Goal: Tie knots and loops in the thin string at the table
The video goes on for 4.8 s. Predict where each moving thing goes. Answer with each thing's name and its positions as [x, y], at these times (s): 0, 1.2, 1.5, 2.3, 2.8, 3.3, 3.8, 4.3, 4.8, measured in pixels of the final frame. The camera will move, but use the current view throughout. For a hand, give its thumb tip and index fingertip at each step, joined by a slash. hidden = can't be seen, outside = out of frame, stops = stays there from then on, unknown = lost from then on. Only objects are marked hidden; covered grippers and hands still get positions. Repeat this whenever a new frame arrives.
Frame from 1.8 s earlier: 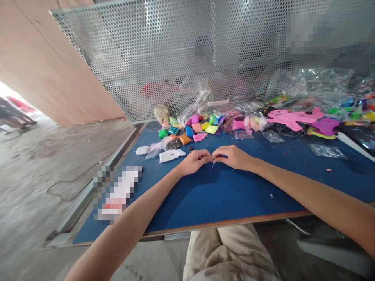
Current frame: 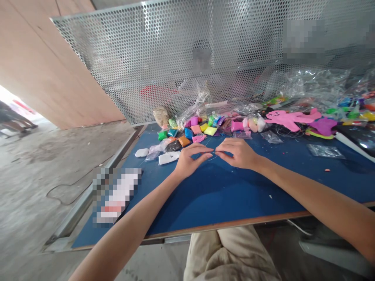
thin white string: [213, 156] [213, 156] [214, 155] [214, 156] [222, 171] [222, 170] [217, 165] [216, 164] [214, 160]
left hand: [211, 156]/[214, 151] [213, 159]/[214, 155] [212, 159]/[214, 156] [213, 158]/[214, 156] [216, 161]/[215, 164] [216, 163]/[216, 167] [212, 166]/[212, 168] [211, 166]/[209, 168] [213, 163]/[213, 164]

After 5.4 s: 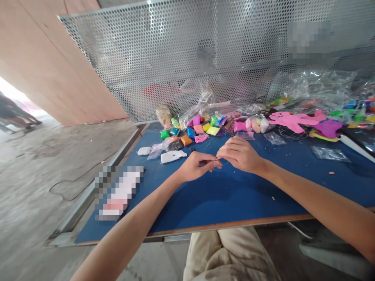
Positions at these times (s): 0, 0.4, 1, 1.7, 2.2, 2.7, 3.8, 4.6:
thin white string: [219, 160] [219, 160] [221, 164] [224, 163] [226, 163] [222, 156] [222, 160] [216, 171]
left hand: [220, 164]/[222, 168] [218, 164]/[221, 165] [216, 158]/[218, 161] [218, 157]/[218, 152] [218, 155]/[218, 152] [219, 153]/[220, 151] [218, 153]/[222, 157] [212, 154]/[214, 150]
right hand: [222, 156]/[219, 157] [222, 155]/[219, 157] [222, 151]/[221, 153] [223, 151]/[222, 152] [223, 150]/[224, 152] [223, 147]/[225, 150] [223, 147]/[225, 152] [219, 150]/[222, 153]

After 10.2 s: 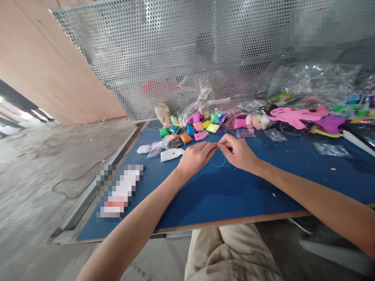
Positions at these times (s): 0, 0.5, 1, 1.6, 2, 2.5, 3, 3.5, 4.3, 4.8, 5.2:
thin white string: [218, 166] [216, 165] [216, 166] [215, 169] [216, 166] [216, 164] [217, 165] [219, 164] [220, 158] stops
left hand: [215, 151]/[217, 148] [211, 149]/[213, 146] [211, 147]/[216, 144] [210, 148]/[214, 145] [211, 145]/[215, 143] stops
right hand: [220, 146]/[220, 149] [219, 147]/[221, 152] [219, 144]/[224, 158] [219, 146]/[224, 160] [220, 143]/[223, 159] [220, 144]/[225, 158] [219, 148]/[225, 158] [221, 146]/[226, 154] [221, 141]/[221, 141] [221, 141]/[222, 144] [222, 142]/[222, 144]

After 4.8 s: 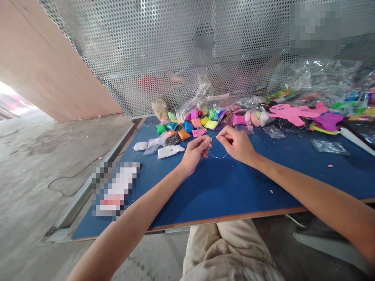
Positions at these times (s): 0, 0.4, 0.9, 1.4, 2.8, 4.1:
left hand: [211, 140]/[211, 144] [211, 141]/[213, 142] [211, 144]/[213, 145] [211, 144]/[212, 145] [211, 143]/[213, 143] [212, 150]/[212, 159]
right hand: [219, 137]/[220, 140] [220, 139]/[221, 141] [220, 140]/[220, 141] [221, 141]/[221, 143] [218, 143]/[221, 145] [217, 157]/[217, 158]

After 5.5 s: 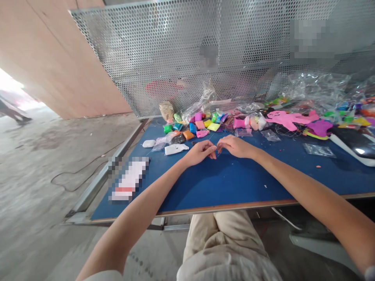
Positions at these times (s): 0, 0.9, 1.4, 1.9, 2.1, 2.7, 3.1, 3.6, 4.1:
thin white string: [217, 152] [216, 155] [215, 144] [215, 157] [214, 163] stops
left hand: [217, 147]/[215, 151] [212, 147]/[213, 151] [214, 141]/[215, 147] [208, 142]/[208, 145] [203, 149]/[198, 148] [193, 150]/[191, 149] [199, 141]/[198, 139] [215, 165]/[217, 160] [212, 161]/[214, 154]
right hand: [220, 146]/[218, 152] [220, 148]/[219, 150] [218, 143]/[218, 146] [220, 148]/[227, 157] [218, 152]/[231, 160] [219, 145]/[219, 146] [221, 141]/[222, 141] [231, 131]/[231, 134] [228, 133]/[228, 136]

